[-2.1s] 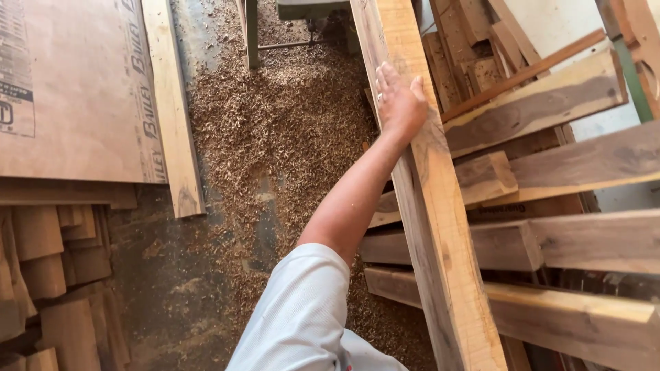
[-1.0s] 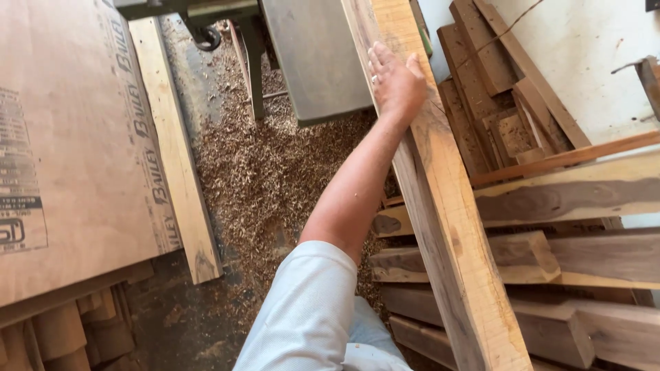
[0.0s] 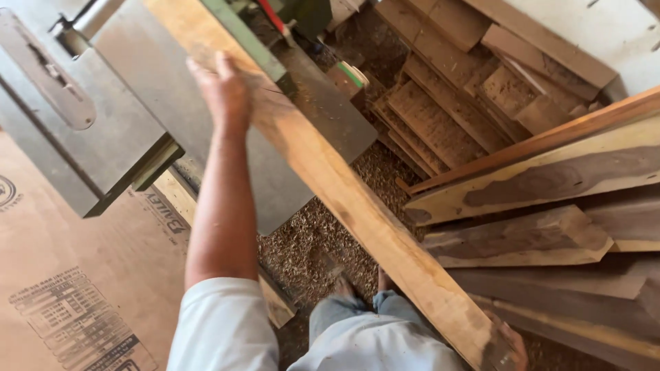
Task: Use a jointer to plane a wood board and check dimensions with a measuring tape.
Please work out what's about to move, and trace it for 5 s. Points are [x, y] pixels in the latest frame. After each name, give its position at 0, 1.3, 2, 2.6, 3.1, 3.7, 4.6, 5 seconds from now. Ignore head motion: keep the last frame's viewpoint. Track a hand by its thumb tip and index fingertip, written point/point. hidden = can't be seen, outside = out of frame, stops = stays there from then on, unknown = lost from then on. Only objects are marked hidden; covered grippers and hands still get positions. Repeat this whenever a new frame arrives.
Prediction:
long thick wooden board: [263, 103] [216, 36] [190, 31] [186, 25] [174, 12] outside outside outside
left hand: [222, 53]/[189, 59] outside [193, 63]/[167, 44] [197, 182]/[194, 165] [104, 176]/[72, 188] [105, 174]/[74, 184] [136, 183]/[95, 194] [116, 172]/[95, 188]

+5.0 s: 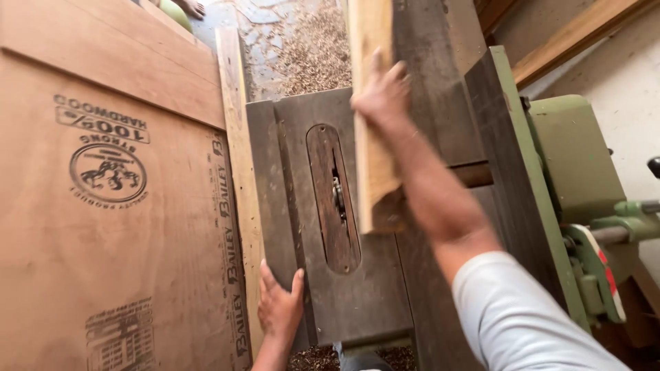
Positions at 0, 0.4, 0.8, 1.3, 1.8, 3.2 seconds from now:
long thick wooden board: [373, 52] [360, 195] outside outside outside outside
left hand: [300, 271]/[259, 262] [301, 299]/[269, 275] outside outside outside outside
right hand: [365, 99]/[383, 49] [340, 268]/[363, 230] outside outside outside outside

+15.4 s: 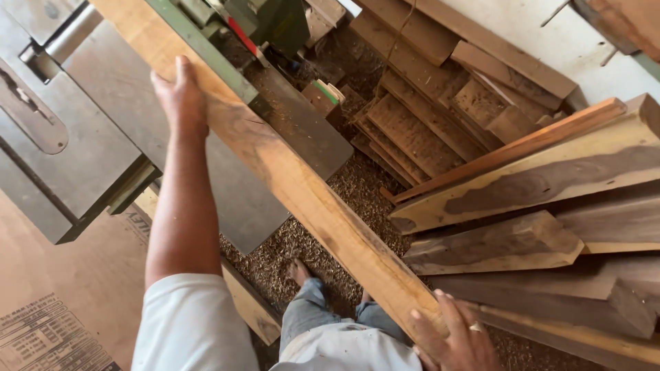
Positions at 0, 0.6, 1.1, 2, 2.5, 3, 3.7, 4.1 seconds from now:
long thick wooden board: [247, 139] [231, 103] [223, 62] [207, 52] [202, 44] [196, 38] [182, 39] [162, 25]
left hand: [183, 57]/[154, 69] [165, 29]/[139, 42] outside [197, 22]/[178, 34] [194, 10]/[175, 22] [223, 40]/[205, 49] [60, 174]/[27, 175] [63, 184]/[52, 196]
right hand: [413, 356]/[421, 318] [404, 312]/[399, 275] [384, 258]/[377, 221] [317, 191]/[301, 143] [301, 174]/[282, 123] [281, 148]/[263, 99] [228, 97]/[221, 46] [195, 68]/[189, 18]

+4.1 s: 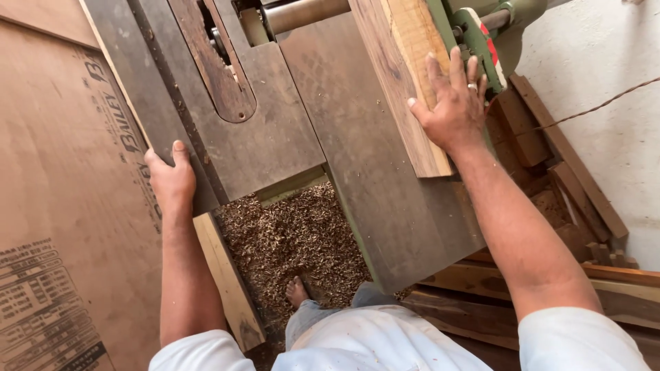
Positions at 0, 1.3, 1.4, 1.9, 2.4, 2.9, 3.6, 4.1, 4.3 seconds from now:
long thick wooden board: [402, 46] outside outside outside outside outside [295, 180] [306, 258] [303, 267]
left hand: [180, 143]/[149, 146] [190, 141]/[163, 143] [189, 140]/[163, 141] [190, 143]/[162, 151] [202, 147]/[174, 155] [186, 125]/[167, 134] [359, 311]/[311, 265] [320, 349]/[334, 326] [314, 354]/[331, 345]
right hand: [410, 102]/[433, 55] outside outside outside outside outside [377, 312]/[354, 300] outside/[379, 334] outside/[387, 339]

